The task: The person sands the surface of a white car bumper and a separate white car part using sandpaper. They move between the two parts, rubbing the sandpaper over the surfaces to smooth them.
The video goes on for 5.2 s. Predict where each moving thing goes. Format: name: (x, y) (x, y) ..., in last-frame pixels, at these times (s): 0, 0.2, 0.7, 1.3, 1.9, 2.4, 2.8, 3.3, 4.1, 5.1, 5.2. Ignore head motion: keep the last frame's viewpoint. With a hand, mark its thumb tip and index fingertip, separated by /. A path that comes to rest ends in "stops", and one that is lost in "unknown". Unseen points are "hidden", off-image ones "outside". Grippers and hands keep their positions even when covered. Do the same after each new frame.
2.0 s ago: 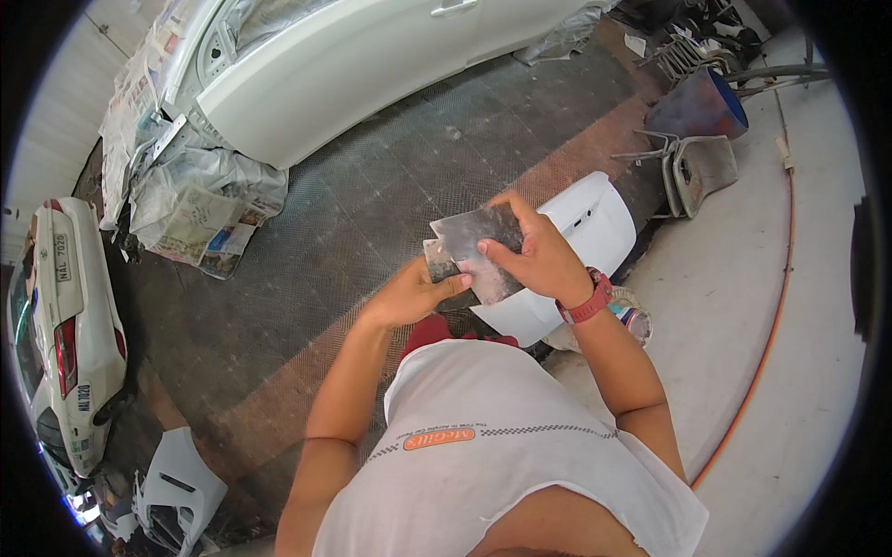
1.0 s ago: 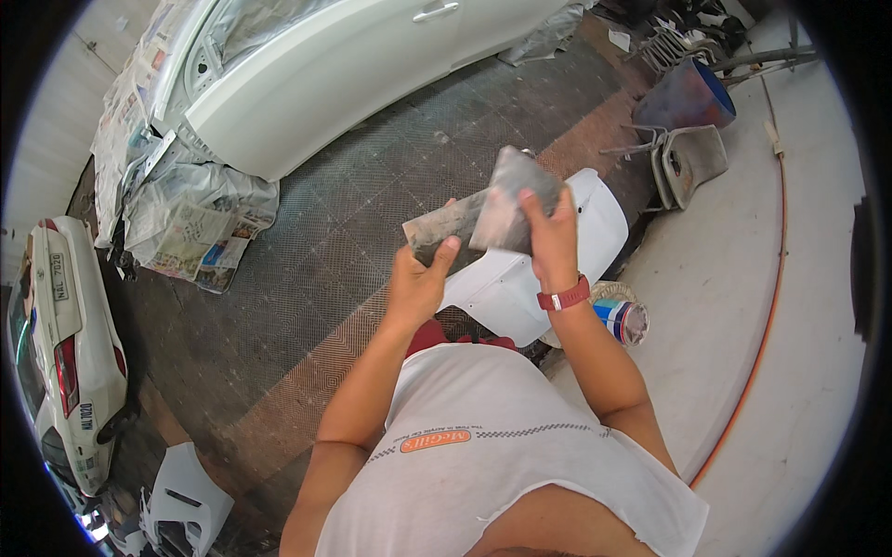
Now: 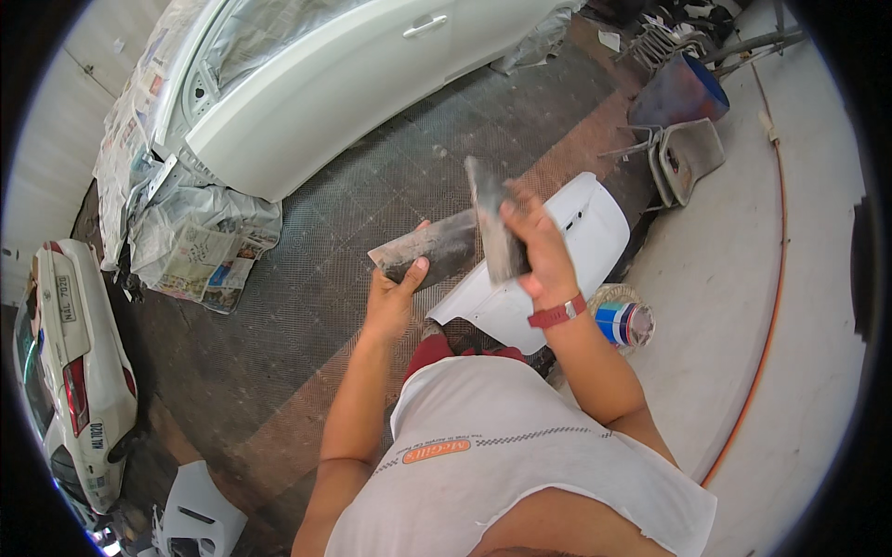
shiny metal putty spreader: (495, 220) (492, 219) (491, 220) (469, 259) (474, 242) (489, 228) (509, 197) (494, 280) (451, 235) (492, 219) (490, 220)
dark metal putty spreader with pink edge: (426, 251) (420, 241) (433, 286) (465, 326) (436, 301) (419, 248) (431, 254) (406, 262) (457, 297) (466, 251) (461, 252)
left hand: (426, 256)/(415, 225) (411, 264)/(421, 224) (429, 244)/(431, 222) (457, 262)/(469, 265) (394, 252)/(442, 226) (430, 261)/(424, 240) (447, 272)/(436, 247) (401, 266)/(397, 251) (445, 299)/(437, 281) (390, 260)/(360, 235) (406, 266)/(378, 235)
right hand: (508, 210)/(502, 192) (502, 201)/(509, 188) (488, 214)/(502, 192) (472, 249)/(482, 209) (482, 219)/(494, 191) (492, 208)/(488, 194) (490, 206)/(503, 180) (493, 268)/(483, 246) (469, 265)/(467, 265) (490, 258)/(493, 272) (488, 260)/(491, 272)

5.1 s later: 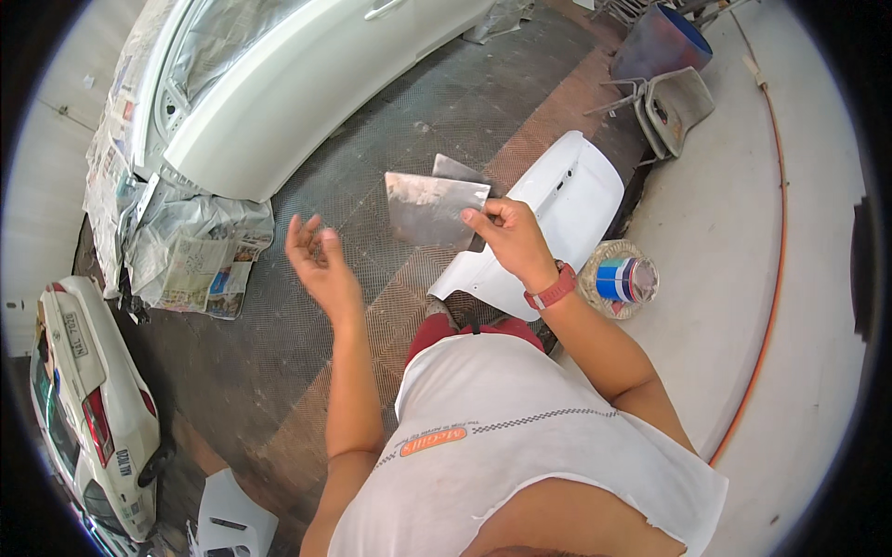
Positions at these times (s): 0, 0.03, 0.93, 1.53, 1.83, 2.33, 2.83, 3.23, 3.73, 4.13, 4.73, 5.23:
shiny metal putty spreader: (457, 174) (455, 175) (466, 180) (501, 252) (594, 198) (625, 248) (616, 249) (604, 292) (618, 217) (590, 189) (550, 223) (587, 257)
dark metal putty spreader with pink edge: (435, 210) (430, 213) (461, 250) (476, 193) (532, 262) (550, 254) (561, 260) (577, 248) (603, 266) (592, 237) (619, 220) (597, 231)
left hand: (356, 229)/(324, 209) (372, 233)/(340, 206) (420, 230)/(417, 217) (458, 212)/(462, 213) (519, 264)/(513, 262) (545, 240)/(528, 227) (560, 252)/(541, 243) (582, 248)/(557, 233) (608, 262)/(590, 246) (598, 238)/(578, 224) (563, 226)/(527, 203) (590, 249)/(577, 241)
right hand: (460, 215)/(467, 229) (458, 217)/(465, 230) (478, 218)/(481, 224) (520, 242)/(511, 231) (614, 211)/(610, 200) (625, 267)/(628, 238) (627, 249)/(625, 232) (616, 272)/(606, 252) (643, 228)/(604, 239) (611, 262)/(594, 262) (635, 228)/(624, 223) (641, 251)/(635, 248)

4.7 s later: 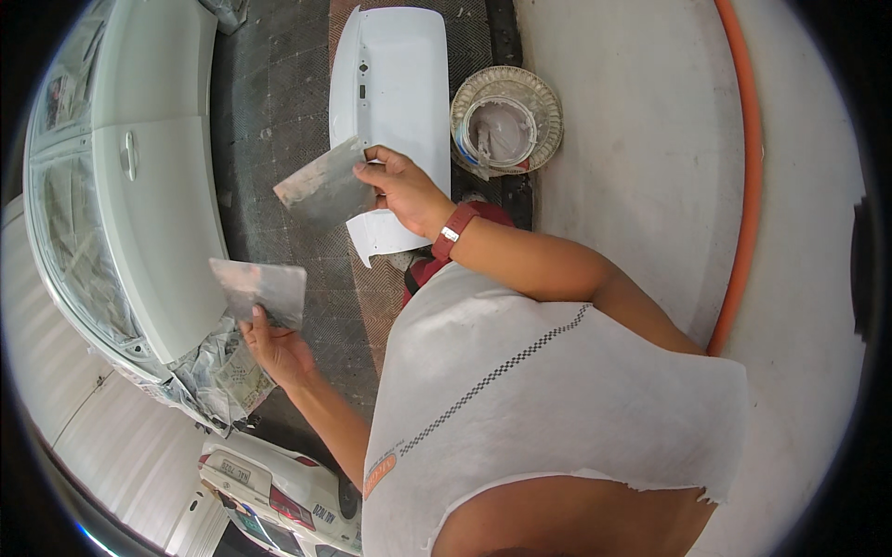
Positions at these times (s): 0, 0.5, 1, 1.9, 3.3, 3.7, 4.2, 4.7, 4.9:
shiny metal putty spreader: (261, 292) (325, 264) (330, 269) (413, 136) (411, 154) (361, 234) (313, 304) (291, 372) (287, 393)
dark metal putty spreader with pink edge: (325, 185) (320, 220) (326, 226) (369, 130) (362, 125) (372, 188) (337, 180) (288, 377) (306, 399)
putty-coated stirring stick: (484, 142) (484, 142) (491, 138) (553, 102) (513, 112) (524, 114) stops
left hand: (252, 309)/(237, 297) (303, 276)/(306, 258) (307, 280)/(315, 264) (388, 138)/(391, 131) (373, 156)/(386, 145) (333, 240)/(354, 213) (292, 324)/(304, 292) (285, 392)/(274, 370) (283, 409)/(278, 391)
right hand: (358, 162)/(350, 164) (406, 162)/(407, 155) (486, 147)/(487, 139) (664, 62)/(631, 71) (544, 69)/(542, 81) (449, 127)/(450, 106) (345, 172)/(335, 145) (313, 383)/(292, 394) (330, 405)/(313, 415)

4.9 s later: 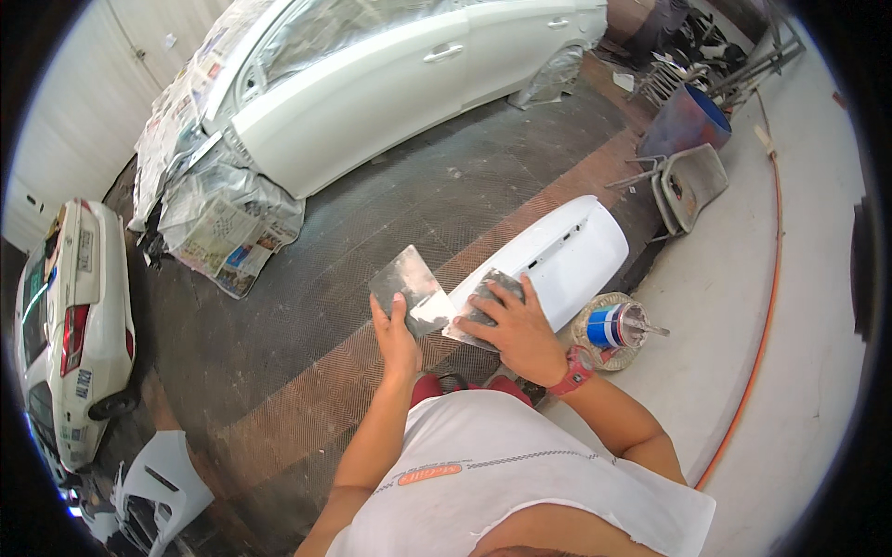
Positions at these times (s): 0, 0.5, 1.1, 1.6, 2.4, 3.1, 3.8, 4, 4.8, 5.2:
shiny metal putty spreader: (413, 290) (396, 283) (382, 269) (476, 299) (491, 312) (488, 316) (424, 337) (403, 321) (367, 299) (371, 295)
dark metal putty spreader with pink edge: (485, 309) (441, 317) (446, 308) (532, 280) (503, 294) (495, 294) (438, 313) (415, 294) (379, 268) (392, 270)
red hardener tube: hidden hidden hidden hidden hidden hidden (563, 370) (524, 352) (481, 278) (482, 294)
left hand: (401, 291)/(383, 279) (380, 282)/(378, 264) (365, 268)/(359, 253) (466, 290)/(465, 281) (493, 301)/(481, 299) (489, 306)/(478, 309) (416, 326)/(417, 326) (392, 312)/(397, 310) (354, 293)/(364, 287) (358, 288)/(371, 283)
right hand: (494, 336)/(458, 327) (463, 336)/(440, 301) (458, 344)/(421, 327) (529, 293)/(539, 272) (598, 370)/(609, 362) (586, 378)/(592, 373) (568, 378)/(568, 374) (524, 359)/(528, 352) (484, 300)/(478, 292) (486, 307)/(479, 301)

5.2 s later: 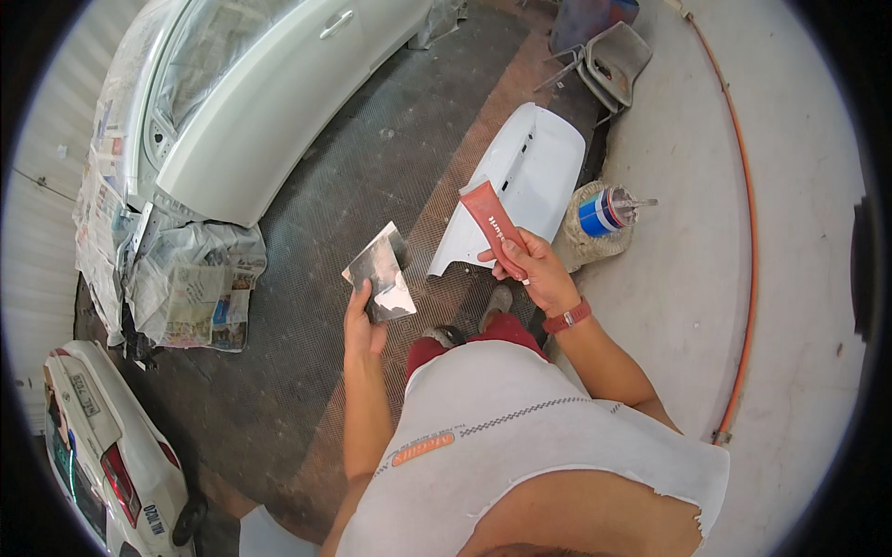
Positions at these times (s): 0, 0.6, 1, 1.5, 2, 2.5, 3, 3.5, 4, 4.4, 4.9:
shiny metal putty spreader: (381, 280) (410, 278) (414, 284) (420, 289) (424, 290) (423, 288) (420, 275) (469, 246) (477, 242) (473, 221) (361, 177)
dark metal putty spreader with pink edge: (389, 246) (384, 244) (387, 250) (394, 248) (397, 247) (398, 244) (429, 238) (473, 219) (472, 214) (473, 192) (407, 132)
red hardener tube: (495, 228) (492, 266) (495, 286) (490, 289) (471, 273) (470, 273) (535, 283) (610, 280) hidden hidden hidden
left hand: (366, 280)/(373, 269) (394, 273)/(397, 261) (398, 277)/(404, 265) (404, 280)/(410, 268) (410, 279)/(414, 268) (411, 278)/(416, 266) (408, 268)/(408, 261) (463, 234)/(458, 238) (473, 229)/(466, 235) (466, 206)/(462, 213) (345, 165)/(355, 166)
right hand: (505, 239)/(493, 237) (493, 247)/(479, 253) (490, 248)/(472, 265) (471, 265)/(464, 279) (462, 279)/(459, 286) (463, 279)/(461, 284) (537, 260)/(535, 259) (615, 283)/(617, 286) (618, 247)/(613, 246) (558, 254)/(555, 262) (414, 127)/(413, 123)

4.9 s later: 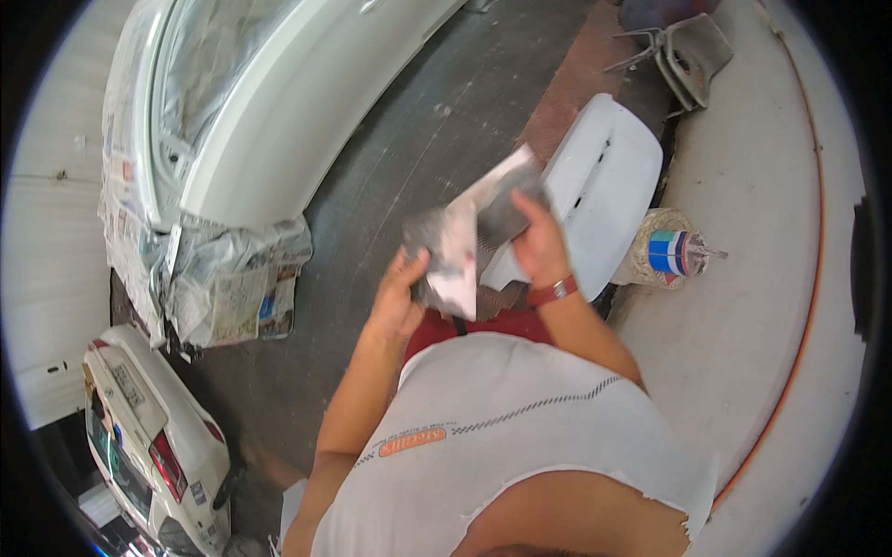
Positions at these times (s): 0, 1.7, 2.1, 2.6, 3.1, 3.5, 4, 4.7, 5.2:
shiny metal putty spreader: (443, 260) outside outside outside outside outside outside outside outside
dark metal putty spreader with pink edge: (499, 198) outside outside outside outside outside outside outside outside
left hand: (425, 252)/(433, 235) outside outside outside outside outside outside outside outside
right hand: (510, 198)/(505, 180) outside outside outside outside outside outside outside outside

